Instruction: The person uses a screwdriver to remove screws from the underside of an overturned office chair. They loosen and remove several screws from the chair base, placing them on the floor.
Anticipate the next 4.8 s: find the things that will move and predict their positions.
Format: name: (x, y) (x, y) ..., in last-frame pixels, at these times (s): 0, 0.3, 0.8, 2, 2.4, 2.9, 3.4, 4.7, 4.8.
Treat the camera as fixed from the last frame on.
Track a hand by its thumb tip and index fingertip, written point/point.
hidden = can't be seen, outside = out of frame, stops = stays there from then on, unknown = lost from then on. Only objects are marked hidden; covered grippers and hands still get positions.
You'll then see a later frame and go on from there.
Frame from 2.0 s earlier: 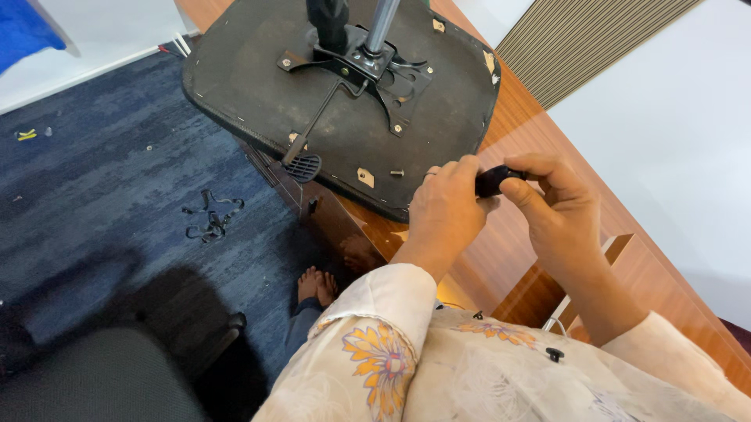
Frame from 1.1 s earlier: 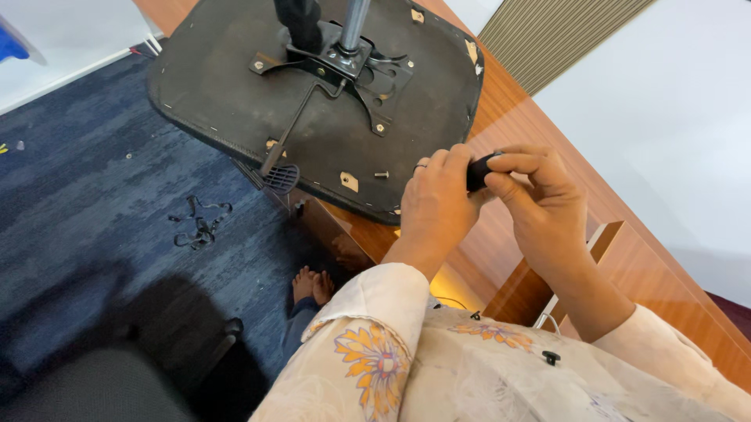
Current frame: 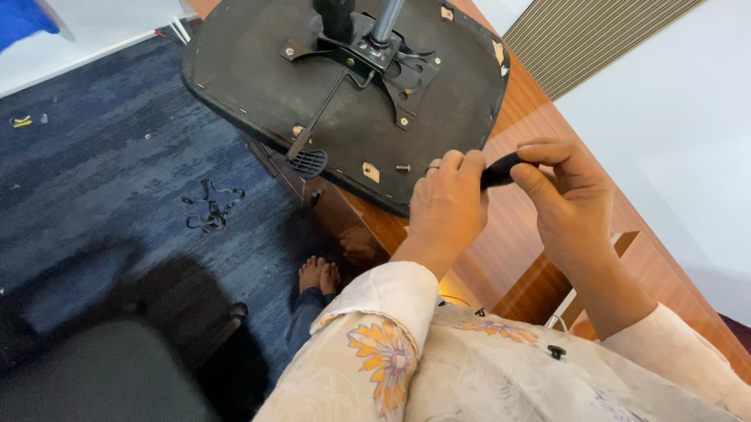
black-handled screwdriver: (500, 171) (493, 169) (494, 174) (509, 173) (509, 178) (511, 170) (515, 175) (508, 171) (505, 173)
right hand: (520, 170)/(526, 155) (508, 176)/(511, 153) (507, 179)/(512, 156) (536, 173)/(540, 149) (524, 182)/(534, 155) (531, 176)/(534, 150) (537, 173)/(538, 146) (533, 174)/(530, 151) (529, 177)/(526, 151)

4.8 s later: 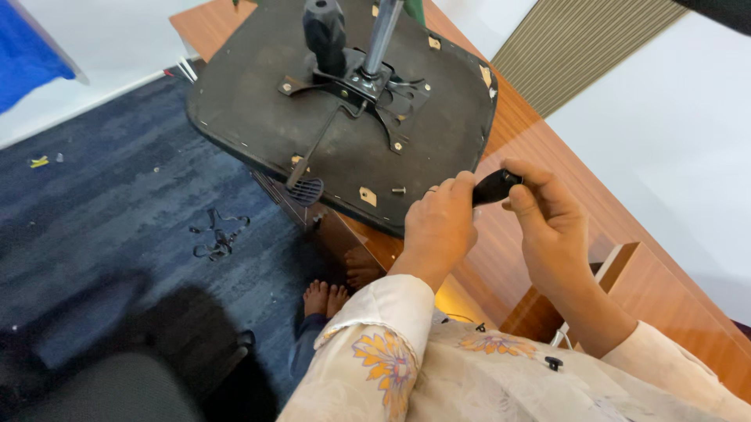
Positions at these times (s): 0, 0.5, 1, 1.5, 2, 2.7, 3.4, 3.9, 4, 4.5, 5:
black-handled screwdriver: (492, 188) (497, 191) (505, 183) (505, 198) (499, 189) (493, 196) (482, 205) (488, 196) stops
left hand: (470, 212)/(468, 186) (482, 212)/(479, 188) (484, 204)/(487, 179) (487, 215)/(484, 197) (475, 207)/(473, 190) (471, 217)/(463, 195) (468, 221)/(458, 202) (475, 209)/(465, 191) (475, 209)/(468, 191) (475, 214)/(469, 193) (475, 216)/(463, 199)
right hand: (513, 191)/(509, 167) (512, 196)/(512, 173) (526, 187)/(524, 164) (524, 199)/(529, 184) (524, 194)/(521, 172) (510, 201)/(512, 178) (496, 208)/(493, 188) (496, 202)/(500, 179) (498, 200)/(501, 175) (502, 202)/(506, 182) (495, 203)/(500, 180)

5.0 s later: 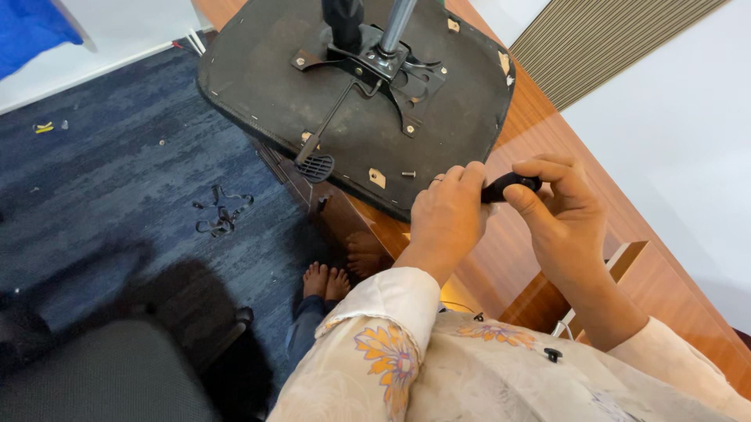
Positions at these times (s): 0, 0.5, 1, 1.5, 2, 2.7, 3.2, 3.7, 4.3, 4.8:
black-handled screwdriver: (502, 188) (505, 196) (500, 189) (502, 182) (502, 183) (502, 178) (505, 183) (506, 179) (508, 175) (514, 174)
left hand: (488, 204)/(477, 186) (489, 206)/(479, 189) (483, 207)/(472, 178) (485, 197)/(478, 180) (488, 202)/(480, 180) (490, 198)/(491, 167) (499, 199)/(497, 169) stops
right hand: (512, 191)/(519, 167) (513, 190)/(522, 175) (497, 210)/(509, 170) (511, 199)/(518, 165) (518, 191)/(525, 170) (520, 182)/(519, 166) (521, 183)/(518, 167) (526, 183)/(522, 165) (530, 178)/(526, 158) (531, 175)/(532, 158)

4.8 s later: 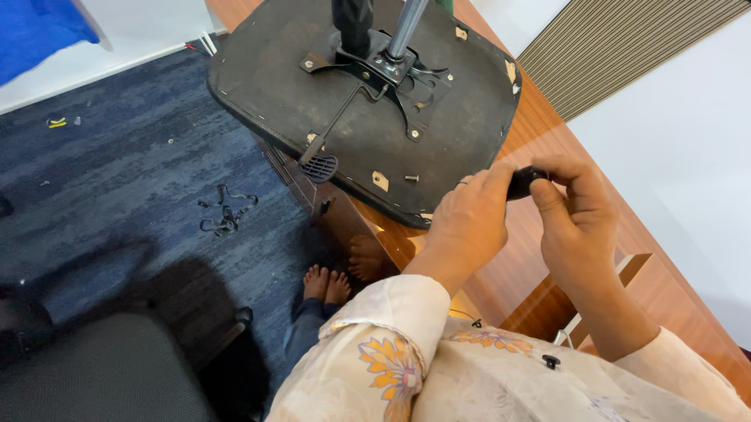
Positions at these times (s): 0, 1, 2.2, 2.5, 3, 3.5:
black-handled screwdriver: (520, 183) (516, 184) (512, 189) (506, 194) (509, 191) (516, 196)
left hand: (499, 205)/(505, 175) (498, 210)/(499, 183) (483, 214)/(481, 195) (490, 220)/(475, 201) (491, 206)/(485, 187) (496, 215)/(486, 195)
right hand: (537, 184)/(538, 167) (534, 186)/(537, 172) (529, 194)/(534, 170) stops

